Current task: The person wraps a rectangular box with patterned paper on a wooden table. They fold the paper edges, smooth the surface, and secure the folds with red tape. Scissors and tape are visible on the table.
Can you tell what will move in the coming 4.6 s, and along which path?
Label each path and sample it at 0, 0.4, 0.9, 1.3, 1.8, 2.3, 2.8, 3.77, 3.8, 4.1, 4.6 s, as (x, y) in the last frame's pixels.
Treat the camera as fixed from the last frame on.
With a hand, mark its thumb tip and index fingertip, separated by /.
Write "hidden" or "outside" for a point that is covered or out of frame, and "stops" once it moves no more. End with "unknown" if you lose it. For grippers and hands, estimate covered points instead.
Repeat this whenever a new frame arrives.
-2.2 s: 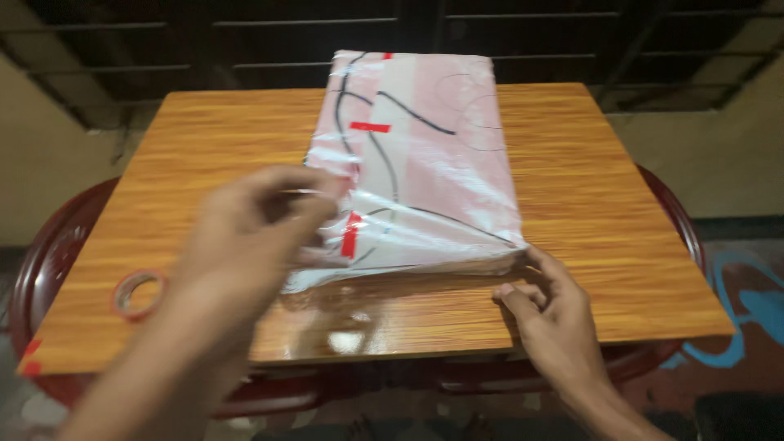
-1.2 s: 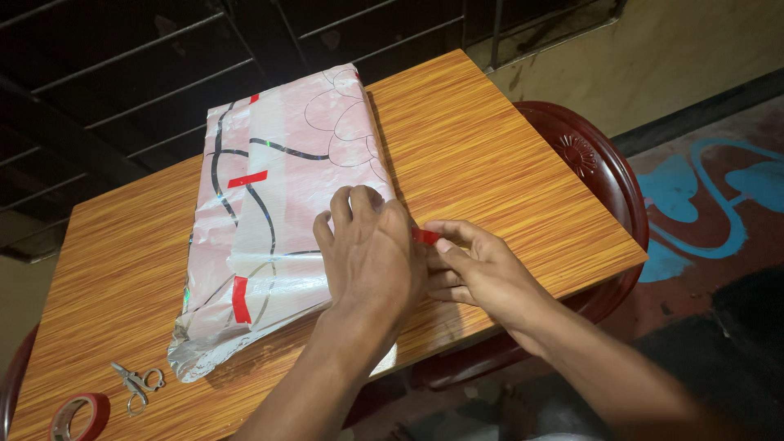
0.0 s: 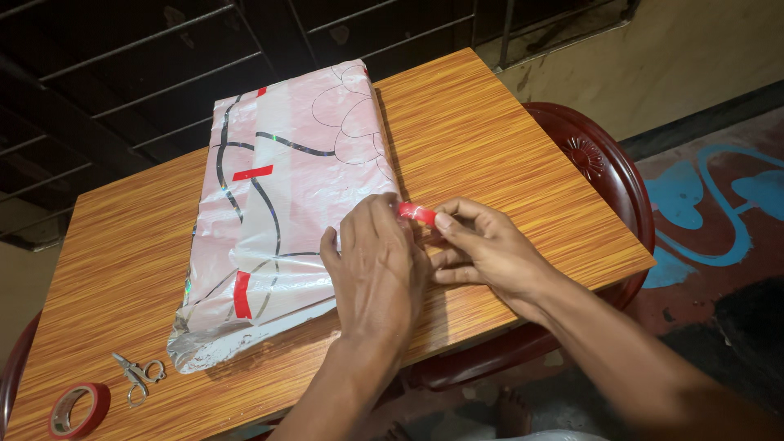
box wrapped in pink patterned paper: (289, 206) (289, 205) (289, 206) (287, 206) (286, 205) (284, 207) (285, 207) (287, 209) (288, 207) (297, 204) (311, 195)
short strip of red tape: (416, 214) (437, 205) (414, 235) (417, 234) (411, 226) (414, 237) (418, 242) (423, 217) (426, 209) (424, 225) (423, 241)
left hand: (409, 241)/(390, 201) (410, 248)/(387, 196) (416, 250)/(386, 195) (412, 251)/(396, 213) (412, 253)/(384, 206) (409, 258)/(392, 212) (410, 259)/(400, 223) (409, 247)/(382, 208) (408, 249)/(379, 206) (408, 239)/(377, 205) (414, 243)/(382, 204)
right hand: (441, 217)/(432, 231) (459, 201)/(451, 215) (431, 225)/(438, 238) (428, 221)/(432, 237) (425, 215)/(423, 231) (427, 229)/(431, 248) (422, 236)/(425, 254) (442, 215)/(441, 233) (444, 211)/(443, 229) (442, 225)/(439, 237) (446, 249)/(438, 253)

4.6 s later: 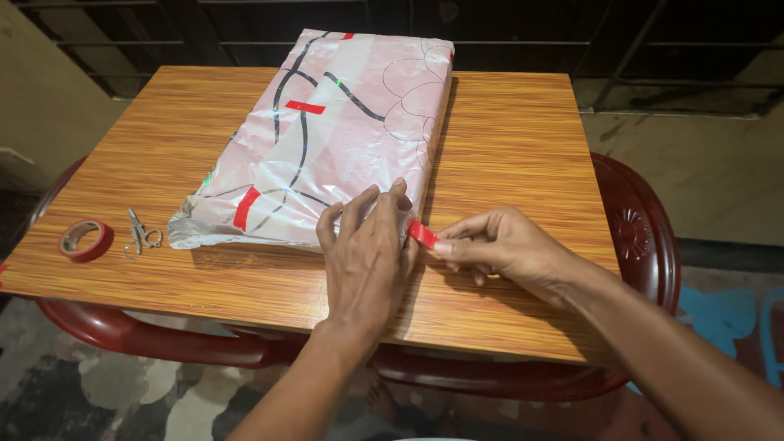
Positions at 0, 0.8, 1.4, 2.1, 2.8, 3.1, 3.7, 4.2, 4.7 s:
box wrapped in pink patterned paper: (337, 147) (360, 141) (366, 141) (359, 137) stops
short strip of red tape: (423, 234) (479, 248) (487, 241) (463, 235) (451, 230) (441, 220) (436, 221) (433, 222) (448, 231)
left hand: (413, 232)/(398, 184) (419, 225)/(405, 182) (426, 228)/(407, 182) (424, 237)/(404, 180) (418, 241)/(401, 176) (425, 217)/(400, 185) (414, 216)/(398, 181) (416, 227)/(399, 181) (413, 224)/(401, 181)
right hand: (439, 251)/(432, 252) (449, 244)/(448, 254) (450, 242)/(443, 238) (425, 226)/(418, 221) (420, 224)/(419, 206) (422, 217)/(433, 193) (417, 229)/(424, 193) (424, 222)/(428, 201) (438, 260)/(410, 246)

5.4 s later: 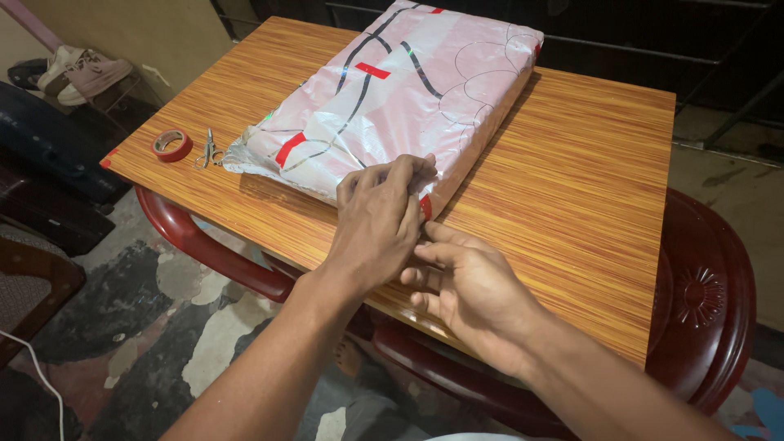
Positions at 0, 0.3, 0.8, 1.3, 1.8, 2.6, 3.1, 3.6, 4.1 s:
left hand: (412, 197)/(426, 167) (413, 194)/(423, 169) (415, 197)/(424, 169) (414, 196)/(425, 171) (419, 195)/(426, 169) (389, 201)/(406, 172) (334, 276)/(328, 253) (236, 212)/(230, 178) (237, 185)/(235, 144)
right hand: (420, 245)/(398, 228) (412, 256)/(396, 213) (411, 272)/(419, 216) (394, 281)/(401, 209) (404, 271)/(428, 196) (424, 269)/(419, 206) (389, 276)/(387, 270) (305, 239)/(310, 235) (272, 224)/(280, 219)

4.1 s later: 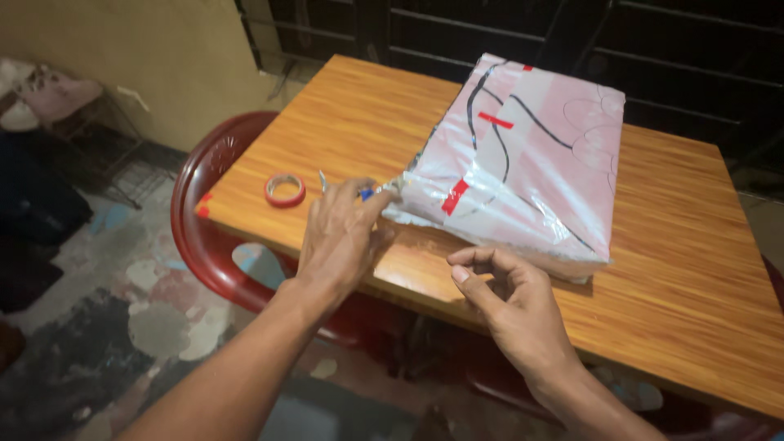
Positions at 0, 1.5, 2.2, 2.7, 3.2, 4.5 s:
box wrapped in pink patterned paper: (521, 165) (512, 175) (503, 170) (514, 172) (500, 157) (501, 160)
left hand: (387, 233)/(392, 193) (440, 105)/(433, 60) (415, 72)/(406, 74) (409, 123)/(383, 88) (556, 267)/(605, 176) (584, 274)/(635, 234)
right hand: (456, 274)/(451, 267) (560, 239)/(579, 244) (554, 232)/(584, 236) (609, 222)/(627, 214) (617, 203)/(644, 187) (627, 300)/(631, 298)

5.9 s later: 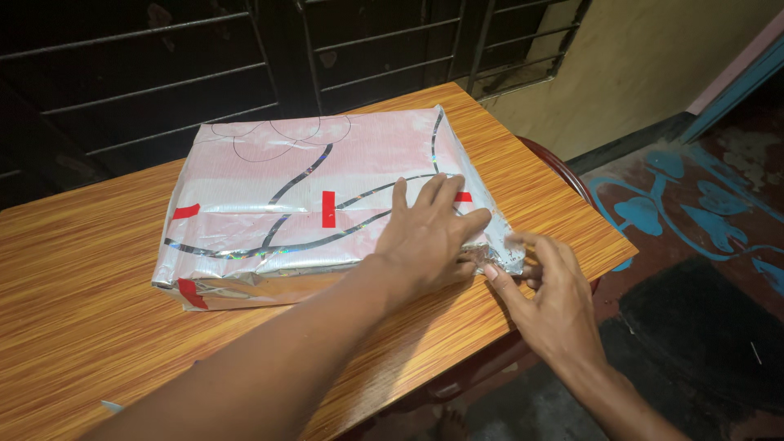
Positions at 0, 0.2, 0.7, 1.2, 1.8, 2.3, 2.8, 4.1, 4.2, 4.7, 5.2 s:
box wrapped in pink patterned paper: (326, 208) (323, 210) (325, 207) (323, 207) (337, 199) (366, 222) (377, 230) (367, 209) stops
left hand: (470, 272)/(480, 222) (475, 277)/(480, 238) (471, 253)/(483, 247) (470, 255)/(483, 252) (505, 294)/(478, 289) (471, 292)/(465, 236) (488, 299)/(465, 239) (474, 271)/(464, 275) (494, 272)/(470, 269) (476, 276)/(473, 279) (472, 284)/(466, 291)
right hand: (489, 271)/(510, 251) (486, 273)/(503, 253) (500, 259)/(510, 234) (527, 257)/(519, 240) (500, 276)/(493, 278) (505, 272)/(499, 250) (494, 265)/(505, 231) (474, 263)/(476, 250) (476, 261)/(474, 248) (478, 250)/(456, 225) (473, 265)/(453, 280)

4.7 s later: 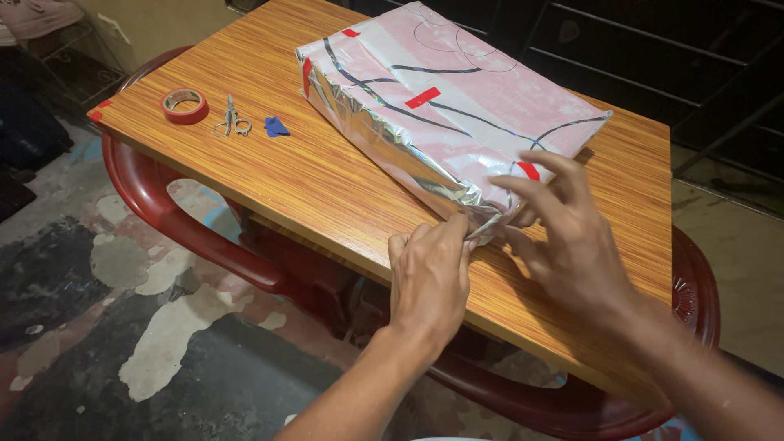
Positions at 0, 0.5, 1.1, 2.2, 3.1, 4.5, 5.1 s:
left hand: (472, 241)/(469, 242) (462, 241)/(452, 240) (450, 251)/(442, 207) (469, 250)/(455, 218) (461, 229)/(464, 228) (455, 219)/(460, 234) (397, 168)/(381, 143)
right hand: (496, 230)/(496, 190) (483, 240)/(456, 234) (467, 246)/(453, 232) (482, 251)/(463, 232) (491, 239)/(468, 191) (481, 243)/(557, 189) (457, 236)/(518, 213)

